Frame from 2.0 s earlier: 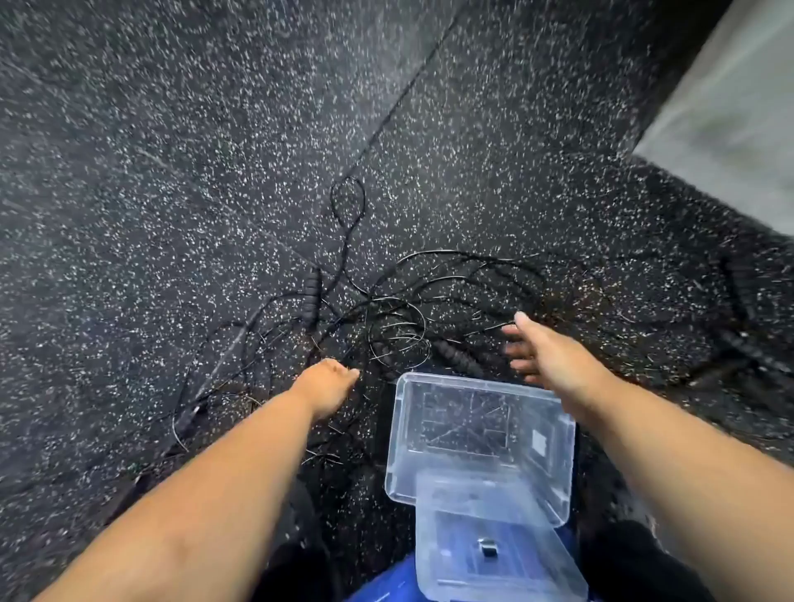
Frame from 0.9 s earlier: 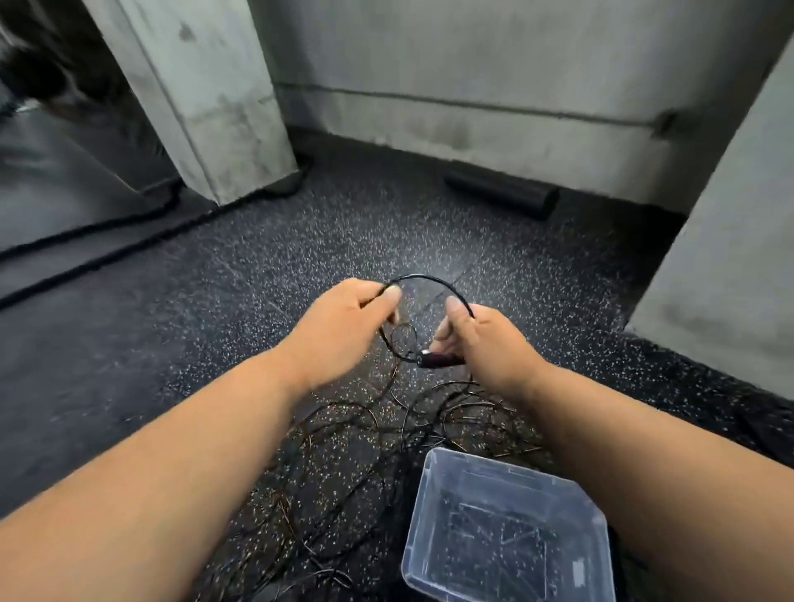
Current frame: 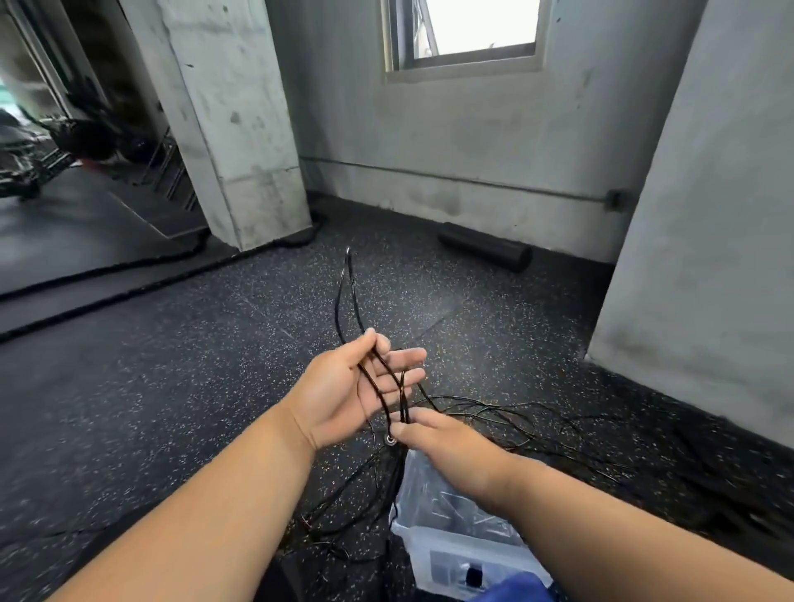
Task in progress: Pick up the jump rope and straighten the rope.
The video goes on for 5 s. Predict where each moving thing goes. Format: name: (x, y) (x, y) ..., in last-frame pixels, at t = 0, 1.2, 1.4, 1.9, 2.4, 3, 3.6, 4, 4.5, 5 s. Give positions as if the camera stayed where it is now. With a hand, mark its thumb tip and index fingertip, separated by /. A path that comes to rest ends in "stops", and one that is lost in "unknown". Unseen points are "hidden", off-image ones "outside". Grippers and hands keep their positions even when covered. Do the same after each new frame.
black jump rope with foam handles: (387, 391) (379, 313) (369, 326) (389, 259) (429, 326) (364, 379) (310, 418) (267, 408) (315, 432) (352, 443)
left hand: (375, 332)/(385, 353) (332, 287)/(344, 323) (318, 296)/(325, 323) (325, 295)/(326, 331) (437, 402)/(435, 431) (373, 309)/(396, 330) (302, 301)/(324, 318) (230, 295)/(255, 305) (337, 332)/(355, 354) (387, 357)/(396, 385)
right hand: (391, 424)/(385, 428) (426, 329)/(429, 341) (424, 346)/(431, 360) (473, 283)/(460, 291) (504, 248)/(480, 254) (384, 425)/(391, 429) (478, 326)/(474, 356) (522, 366)/(517, 363) (424, 397)/(431, 375) (383, 377)/(387, 343)

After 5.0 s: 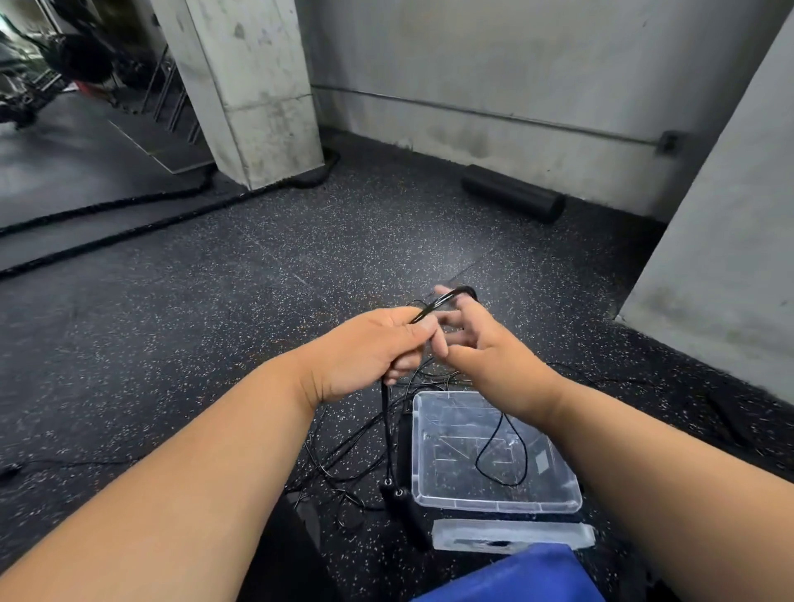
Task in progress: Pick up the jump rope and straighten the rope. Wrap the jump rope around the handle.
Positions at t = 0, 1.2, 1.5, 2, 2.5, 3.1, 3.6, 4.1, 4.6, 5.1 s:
black jump rope with foam handles: (388, 416) (449, 410) (446, 411) (435, 412) (434, 413) (453, 400) (466, 357) (431, 286) (384, 309) (460, 398)
left hand: (433, 318)/(442, 352) (430, 330)/(450, 353) (401, 315)/(450, 340) (387, 311)/(448, 337) (385, 310)/(443, 329) (405, 333)/(383, 365) (468, 405)/(451, 385) (461, 321)/(435, 330) (395, 346)/(368, 347) (424, 421)/(406, 383)
right hand: (426, 342)/(428, 301) (442, 374)/(432, 391) (440, 405)/(435, 423) (437, 416)/(421, 435) (433, 402)/(402, 427) (478, 430)/(477, 419) (480, 373)/(470, 300) (394, 451)/(388, 405) (436, 369)/(468, 373) (450, 353)/(473, 340)

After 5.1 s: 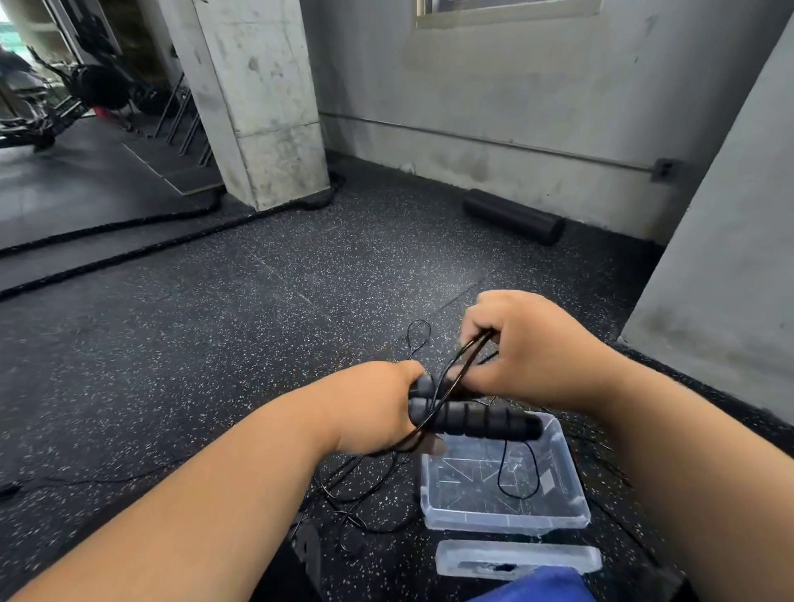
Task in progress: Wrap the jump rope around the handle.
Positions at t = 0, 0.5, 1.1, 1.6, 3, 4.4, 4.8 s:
black jump rope with foam handles: (465, 413) (416, 325) (397, 305) (419, 323) (494, 378) (433, 354) (409, 331)
left hand: (430, 437)/(413, 399) (427, 363)/(412, 357) (424, 333)/(421, 341) (442, 361)/(424, 362) (480, 428)/(459, 390) (436, 395)/(408, 351) (401, 370)/(381, 329)
right hand: (456, 370)/(478, 357) (511, 333)/(536, 329) (487, 418)/(438, 393) (432, 404)/(465, 412) (475, 384)/(477, 386) (463, 403)/(451, 406) (421, 384)/(446, 404)

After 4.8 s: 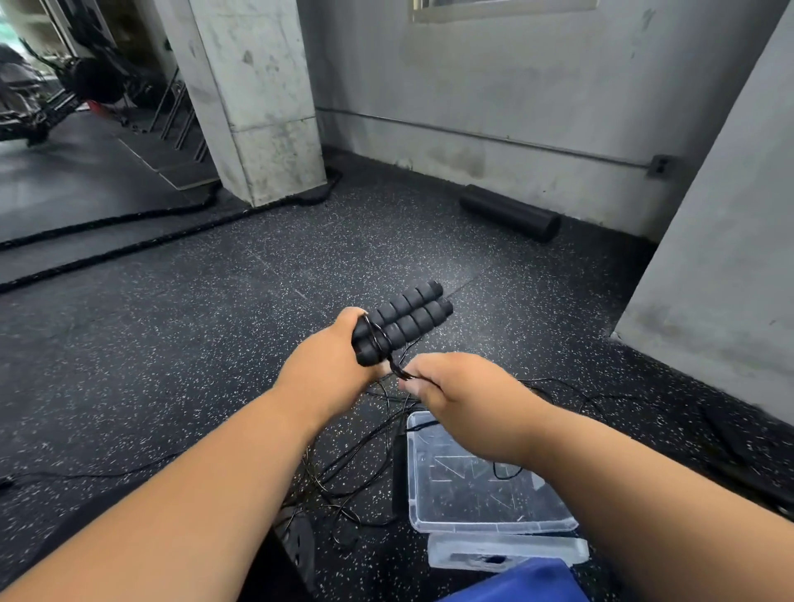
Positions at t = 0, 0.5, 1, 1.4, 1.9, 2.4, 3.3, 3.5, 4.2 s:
black jump rope with foam handles: (397, 325) (435, 408) (465, 386) (410, 365) (393, 381) (462, 377) (446, 383) (398, 336) (403, 337)
left hand: (390, 364)/(370, 323) (398, 441)/(412, 389) (447, 435)/(434, 368) (397, 399)/(392, 338) (396, 408)/(388, 363) (451, 425)/(445, 358) (434, 427)/(442, 362) (405, 370)/(390, 323) (409, 376)/(399, 341)
right hand: (408, 377)/(432, 397) (425, 379)/(443, 362) (429, 363)/(432, 371) (423, 396)/(428, 418) (396, 404)/(415, 413) (448, 377)/(447, 381) (445, 369)/(444, 390) (419, 380)/(433, 404) (430, 370)/(430, 399)

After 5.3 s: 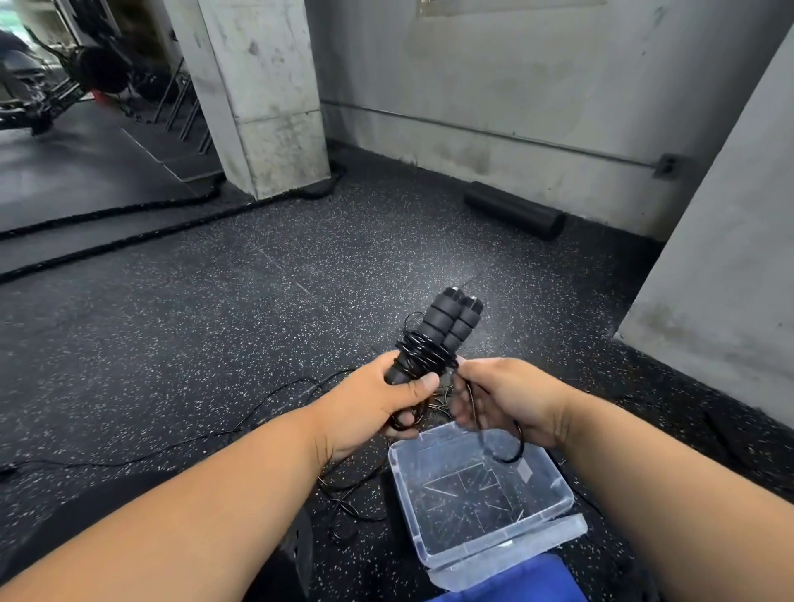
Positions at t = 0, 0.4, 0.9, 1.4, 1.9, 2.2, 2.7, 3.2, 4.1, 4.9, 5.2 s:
black jump rope with foam handles: (434, 341) (429, 336) (427, 332) (431, 354) (428, 345) (427, 343) (418, 337) stops
left hand: (442, 383)/(435, 368) (435, 368)/(433, 353) (435, 357)/(437, 350) (437, 399)/(431, 349) (443, 374)/(428, 345) (439, 375)/(423, 341) (445, 352)/(416, 338) (445, 360)/(415, 343) (447, 359)/(413, 344) (442, 353)/(416, 349) (448, 363)/(409, 344)
right hand: (453, 366)/(455, 391) (454, 367)/(434, 384) (449, 363)/(448, 381) (450, 397)/(466, 411) (461, 361)/(455, 363) (453, 361)/(445, 366) (434, 393)/(437, 358) (443, 382)/(447, 335) (453, 379)/(455, 358) (435, 398)/(448, 402) (436, 393)/(444, 397)

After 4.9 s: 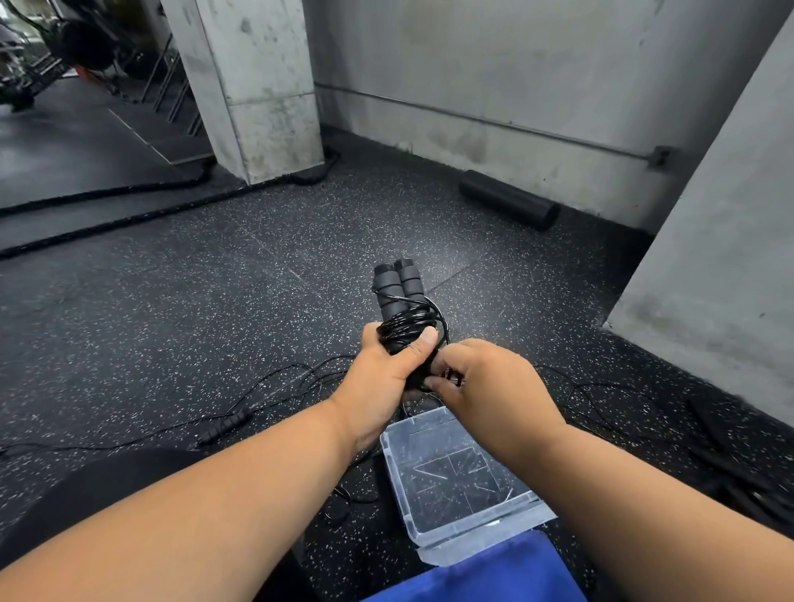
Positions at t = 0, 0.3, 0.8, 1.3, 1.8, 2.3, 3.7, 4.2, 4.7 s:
black jump rope with foam handles: (407, 323) (408, 320) (396, 321) (410, 319) (421, 317) (429, 332) (432, 345) (439, 348) (448, 361)
left hand: (436, 334)/(410, 330) (442, 344)/(403, 326) (426, 335)/(400, 330) (438, 334)/(411, 326) (434, 337)/(390, 262) (439, 352)/(421, 282) (458, 373)/(418, 287) (452, 358)/(440, 325) (464, 374)/(451, 341)
right hand: (428, 378)/(441, 381) (429, 373)/(437, 378) (433, 368)/(439, 382) (431, 352)/(452, 372) (452, 329)/(443, 339) (469, 342)/(450, 349) (453, 332)/(440, 342) (458, 337)/(448, 326) (467, 393)/(470, 373)

